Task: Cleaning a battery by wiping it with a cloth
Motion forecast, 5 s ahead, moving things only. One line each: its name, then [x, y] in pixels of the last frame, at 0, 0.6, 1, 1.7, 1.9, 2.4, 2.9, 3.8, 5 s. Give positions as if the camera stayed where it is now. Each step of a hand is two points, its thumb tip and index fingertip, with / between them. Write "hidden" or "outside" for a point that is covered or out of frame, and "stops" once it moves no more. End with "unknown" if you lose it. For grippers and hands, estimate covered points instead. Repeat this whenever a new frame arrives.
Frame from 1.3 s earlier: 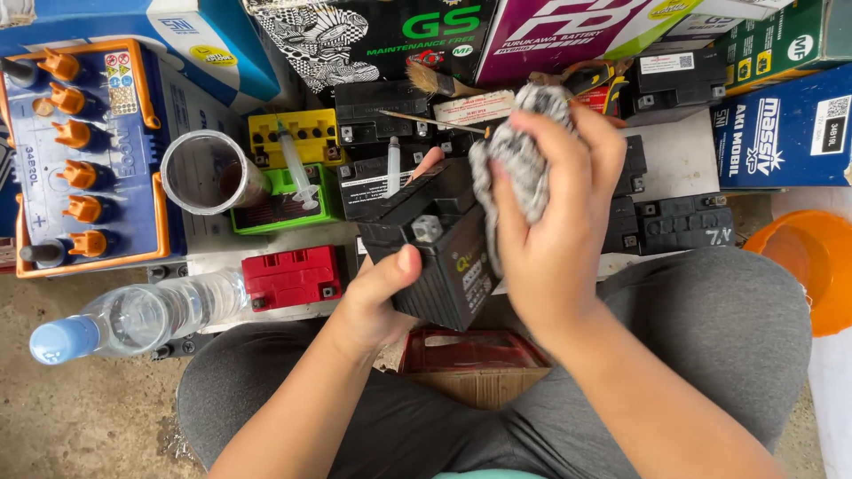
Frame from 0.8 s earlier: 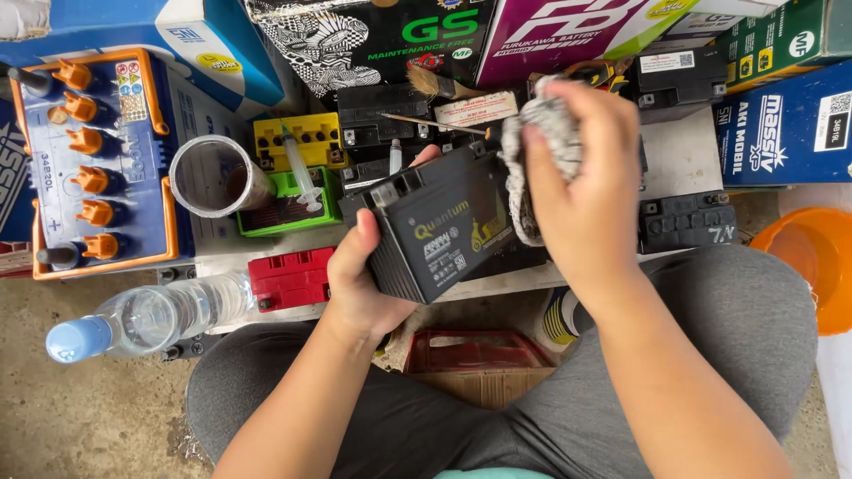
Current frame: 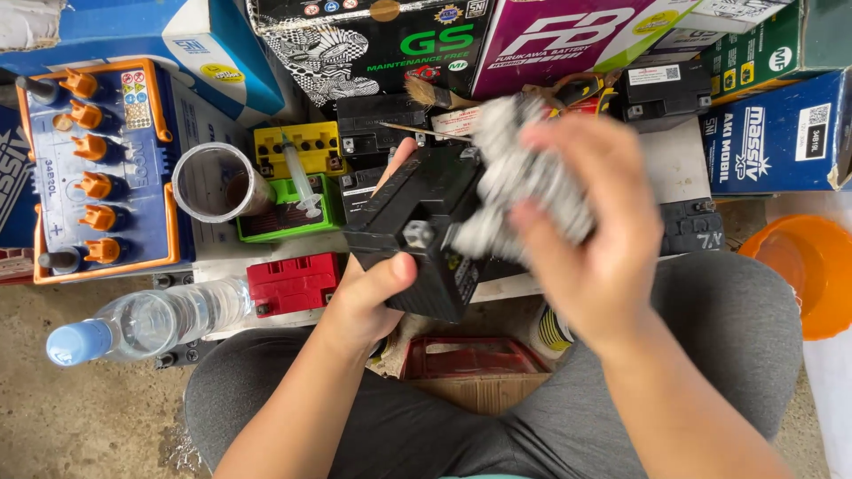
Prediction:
black Quantum motorcycle battery: [419, 229] [431, 235] [443, 224] [359, 194] [393, 195] [490, 227] [554, 228] [680, 152] [657, 172]
black and white checkered cloth: [526, 184] [507, 220] [604, 121] [472, 108] [478, 111] stops
left hand: [412, 261]/[411, 142] [477, 319]/[409, 149] [468, 312]/[388, 146] [391, 263]/[293, 124] [444, 264]/[314, 129] [491, 265]/[452, 187] [559, 280]/[571, 226] [525, 257]/[517, 190] [511, 243]/[515, 187]
right hand: [520, 195]/[534, 137] [477, 262]/[492, 202] [573, 106]/[609, 69] [519, 110]/[544, 68] [496, 180]/[503, 104] [466, 291]/[526, 152] [525, 279]/[578, 177] [678, 198]/[692, 116] [675, 203]/[634, 145]

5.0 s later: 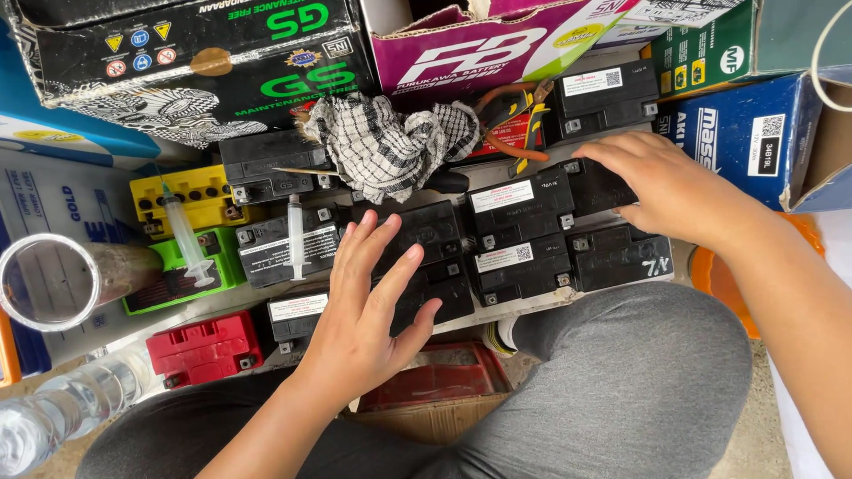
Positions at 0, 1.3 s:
black Quantum motorcycle battery: [606, 181] [616, 196]
left hand: [432, 297]/[419, 251] [323, 376]/[313, 348]
right hand: [626, 215]/[579, 153] [656, 309]/[664, 287]

